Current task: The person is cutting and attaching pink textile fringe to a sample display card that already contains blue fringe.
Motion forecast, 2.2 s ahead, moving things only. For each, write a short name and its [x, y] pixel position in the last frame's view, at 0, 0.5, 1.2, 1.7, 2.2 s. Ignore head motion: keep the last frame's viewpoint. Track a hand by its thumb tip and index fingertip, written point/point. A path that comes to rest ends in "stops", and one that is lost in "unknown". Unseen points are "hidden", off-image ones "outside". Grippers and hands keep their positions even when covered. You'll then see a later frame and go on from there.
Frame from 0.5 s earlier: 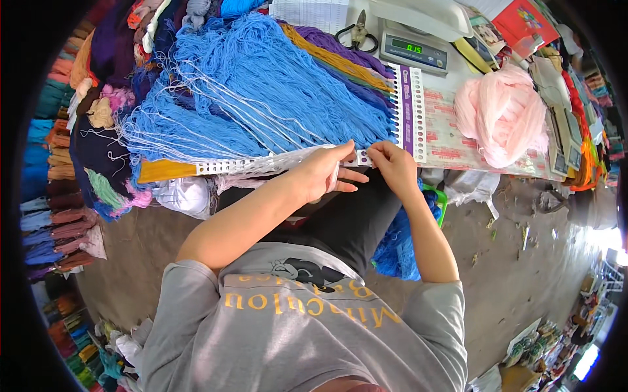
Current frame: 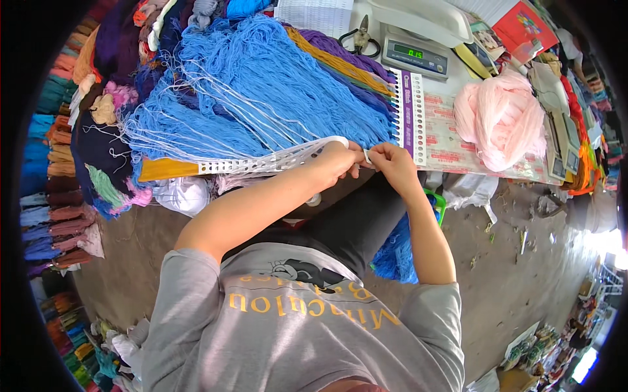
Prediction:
pale pink thread bundle: [339, 143] [321, 126] [241, 139] [320, 181] [319, 182]
left hand: [366, 156]/[366, 162] [352, 139]/[364, 132] [272, 116]/[294, 121] [324, 140]/[355, 158] [331, 153]/[357, 164]
right hand: [372, 153]/[372, 155] [375, 158]/[375, 158] [369, 163]/[363, 161] [342, 177]/[336, 182] [339, 180]/[335, 182]

